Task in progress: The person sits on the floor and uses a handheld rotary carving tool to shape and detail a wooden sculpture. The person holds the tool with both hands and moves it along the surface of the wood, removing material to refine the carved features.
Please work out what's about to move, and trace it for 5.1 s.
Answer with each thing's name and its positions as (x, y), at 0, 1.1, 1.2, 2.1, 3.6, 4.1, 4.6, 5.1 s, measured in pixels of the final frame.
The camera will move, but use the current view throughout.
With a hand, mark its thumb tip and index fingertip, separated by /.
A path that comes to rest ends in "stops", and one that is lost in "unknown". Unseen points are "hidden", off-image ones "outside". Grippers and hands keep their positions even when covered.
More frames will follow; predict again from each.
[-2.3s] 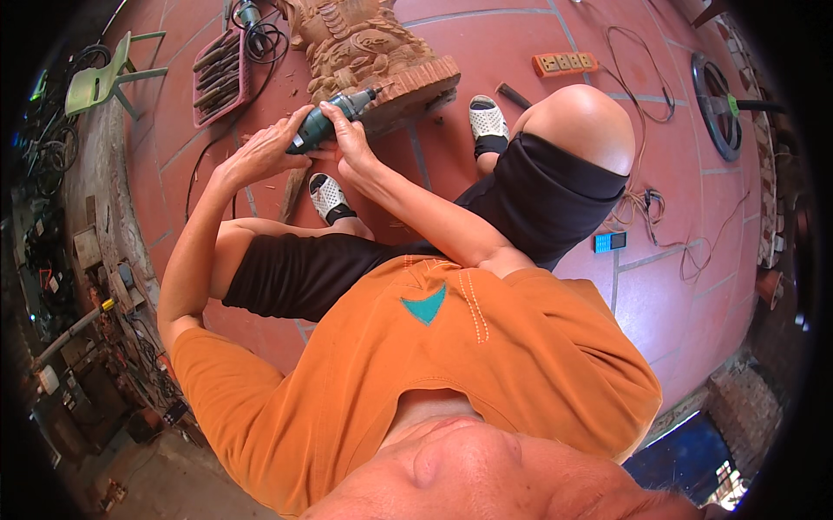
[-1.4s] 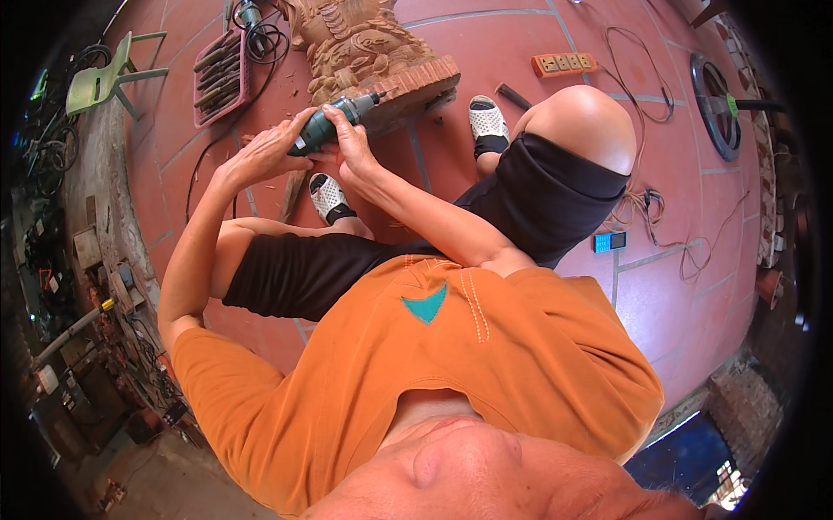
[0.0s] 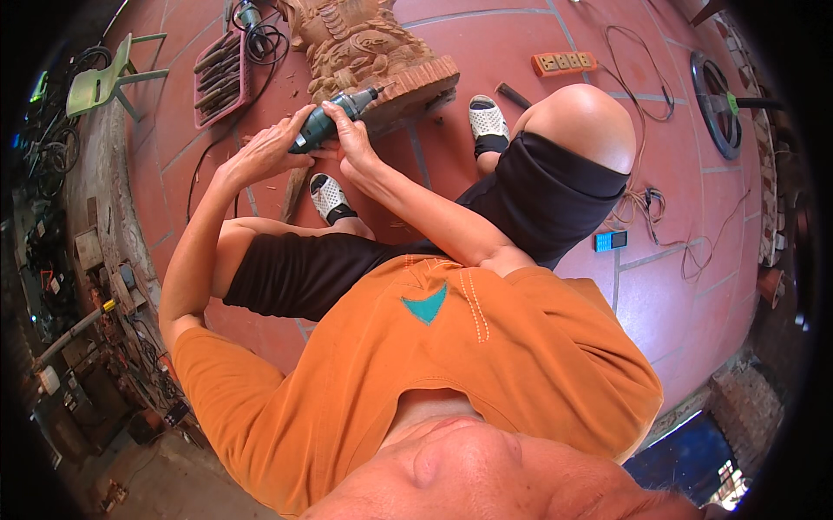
teal rotary carving tool: (329, 117) (331, 122) (331, 122) (329, 116) (327, 118) (337, 98) (334, 106) (327, 136)
left hand: (306, 161)/(312, 106) (307, 166)/(316, 109) (307, 165)/(315, 109) (304, 160)/(311, 105) (302, 164)/(308, 107) (303, 155)/(318, 87) (306, 160)/(311, 88) (309, 182)/(309, 121)
right hand: (330, 103)/(321, 115) (334, 108)/(322, 121) (333, 107)/(322, 120) (329, 103)/(319, 115) (326, 104)/(318, 117) (334, 82)/(332, 85) (326, 93)/(324, 100) (324, 123)/(315, 136)

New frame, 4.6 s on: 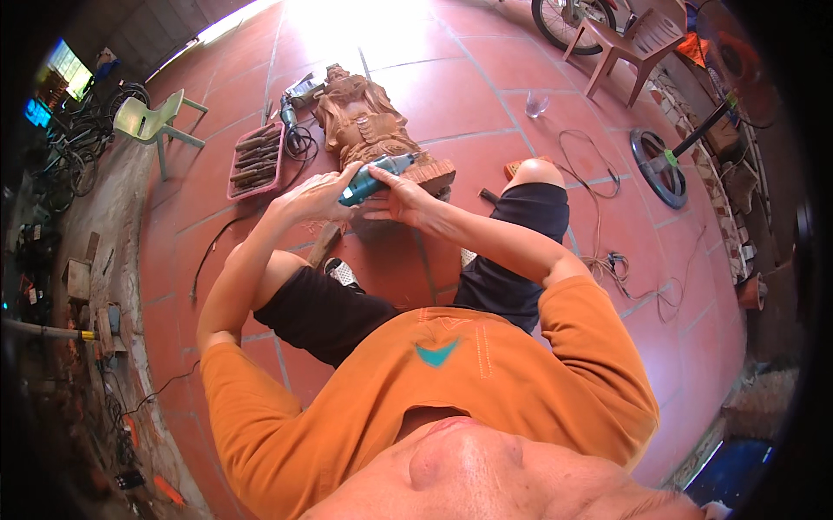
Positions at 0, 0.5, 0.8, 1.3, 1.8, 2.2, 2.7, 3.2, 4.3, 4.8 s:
teal rotary carving tool: (374, 178) (361, 206) (365, 209) (368, 210) (370, 207) (371, 205) (370, 205) (369, 202) stops
left hand: (348, 214)/(360, 162) (343, 239)/(351, 191) (344, 241)/(354, 193) stops
right hand: (371, 166)/(363, 176) (362, 194)/(350, 206) (364, 195)/(351, 209) (367, 196)/(355, 213) (370, 195)/(359, 210) (371, 193)/(360, 208) (370, 193)/(358, 207) (371, 188)/(357, 207) (369, 185)/(354, 200) (369, 183)/(353, 199)

